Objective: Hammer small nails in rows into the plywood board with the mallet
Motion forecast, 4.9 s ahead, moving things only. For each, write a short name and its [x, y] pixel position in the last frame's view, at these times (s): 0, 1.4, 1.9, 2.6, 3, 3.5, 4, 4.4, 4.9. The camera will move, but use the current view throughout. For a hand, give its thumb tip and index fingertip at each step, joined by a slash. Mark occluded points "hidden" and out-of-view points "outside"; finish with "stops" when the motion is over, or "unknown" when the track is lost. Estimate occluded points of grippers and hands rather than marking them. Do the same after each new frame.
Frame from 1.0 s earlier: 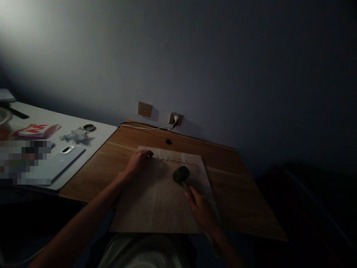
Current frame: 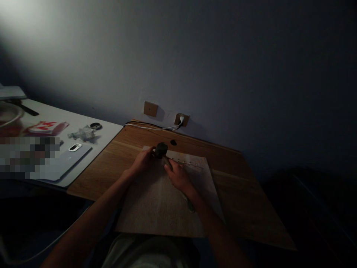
mallet with black head and pale handle: [175, 174] [194, 206] [197, 212] [265, 222] stops
square plywood board: [171, 188] [171, 188] [171, 188] [193, 191] [223, 197] [226, 198] [227, 198] [220, 196] [182, 191]
left hand: [154, 157]/[157, 150] [141, 157]/[148, 152] [141, 176]/[145, 169] [163, 196]/[168, 189] [197, 211]/[204, 201] [206, 218]/[212, 206] [207, 219]/[213, 209] [199, 211]/[203, 206] [152, 188]/[155, 188]
right hand: [166, 165]/[163, 164] [192, 199]/[200, 182] [198, 200]/[198, 186] [236, 207]/[232, 201] [273, 216]/[268, 211] [277, 224]/[272, 221] [278, 224]/[275, 222] [272, 223]/[268, 221] [234, 212]/[228, 208]

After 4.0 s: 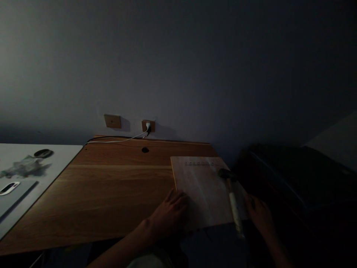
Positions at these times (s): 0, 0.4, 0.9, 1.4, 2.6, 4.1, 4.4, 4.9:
mallet with black head and pale handle: [233, 201] [233, 201] [233, 201] [165, 214] [179, 204] stops
square plywood board: [205, 190] [199, 190] [161, 198] [148, 199] stops
small metal nail: [186, 164] [186, 164] [186, 164] [186, 164] [126, 166] hidden hidden hidden
small metal nail: [208, 164] [208, 164] [208, 164] [208, 164] [208, 164] [208, 164] [208, 164] [156, 166]
small metal nail: [213, 165] [213, 165] [213, 165] [213, 165] [213, 165] [161, 166] hidden hidden
left hand: [187, 218]/[191, 206] [178, 213]/[181, 206] [123, 207]/[127, 206] [130, 196]/[133, 195] [129, 158]/[130, 160] [138, 168]/[140, 170] [141, 168]/[139, 171] [135, 157]/[136, 163]
right hand: [246, 198]/[245, 197] [241, 199]/[239, 198] [210, 202]/[205, 199] [167, 197]/[172, 202] [170, 166]/[170, 168] [165, 167]/[162, 169] [167, 154]/[165, 159] [157, 166]/[159, 168]

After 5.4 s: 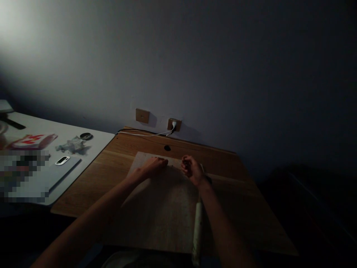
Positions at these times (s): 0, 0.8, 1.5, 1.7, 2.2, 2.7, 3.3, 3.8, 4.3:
square plywood board: [165, 198] [165, 198] [165, 198] [165, 198] [165, 198] [165, 198] [161, 197] [126, 187] [121, 186]
left hand: [163, 165]/[164, 168] [161, 159]/[162, 163] [165, 168]/[168, 168] [167, 170]/[168, 175] [172, 194]/[172, 194] [140, 197]/[147, 194] [123, 193]/[126, 186] [89, 186]/[88, 179] [86, 188]/[89, 180]
right hand: [182, 158]/[181, 163] [170, 162]/[169, 161] [165, 173]/[154, 166] [168, 171]/[161, 164] [186, 192]/[183, 184] [209, 209]/[205, 203] [203, 213]/[200, 203] [165, 210]/[161, 198] [163, 209]/[159, 197]

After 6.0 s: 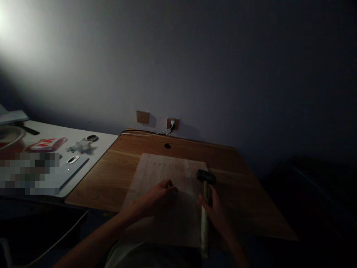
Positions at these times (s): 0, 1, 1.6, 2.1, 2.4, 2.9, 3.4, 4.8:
mallet with black head and pale handle: [205, 207] [213, 211] [212, 201] [214, 202] [213, 202] [213, 202] [219, 200] [209, 195]
left hand: [172, 200]/[176, 197] [166, 183]/[170, 186] [189, 167]/[193, 169] [190, 169]/[195, 170] [192, 167]/[194, 170] [193, 169]/[197, 171] [193, 170]/[197, 171] [191, 169]/[197, 167]
right hand: [202, 194]/[208, 184] [209, 195]/[208, 190] [208, 188]/[208, 188] [209, 187]/[208, 188] [208, 187]/[207, 189] [208, 187]/[207, 187] [213, 182]/[206, 190] [205, 184]/[204, 184]

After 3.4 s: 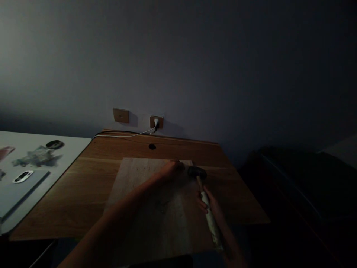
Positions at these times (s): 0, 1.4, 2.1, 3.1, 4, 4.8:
mallet with black head and pale handle: [206, 203] [197, 199] [196, 200] [197, 200] [196, 199] [194, 197]
right hand: [199, 181]/[193, 190] [192, 185]/[191, 184] [192, 185]/[191, 188] [191, 185]/[191, 187] [191, 185]/[191, 188] [189, 184]/[188, 185]

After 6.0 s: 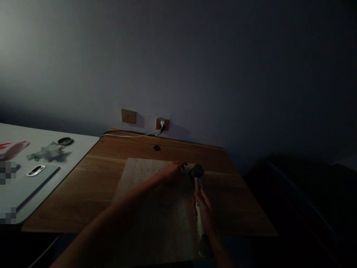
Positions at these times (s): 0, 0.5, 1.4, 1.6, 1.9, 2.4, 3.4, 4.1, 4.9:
mallet with black head and pale handle: [199, 205] [197, 204] [197, 204] [198, 204] [195, 202] [191, 199] [187, 202] [192, 199] [191, 200]
left hand: [181, 173]/[186, 167] [161, 196]/[164, 195] [173, 173]/[179, 171] [174, 173]/[179, 172] [174, 172]/[179, 172] [175, 171]/[180, 168] unknown
right hand: [194, 190]/[193, 192] [193, 190]/[193, 191] [194, 190]/[193, 190] [194, 190]/[193, 190] [192, 187]/[191, 188] [188, 186]/[186, 190] [184, 189]/[182, 187] [190, 188]/[187, 188] [188, 189]/[187, 192]

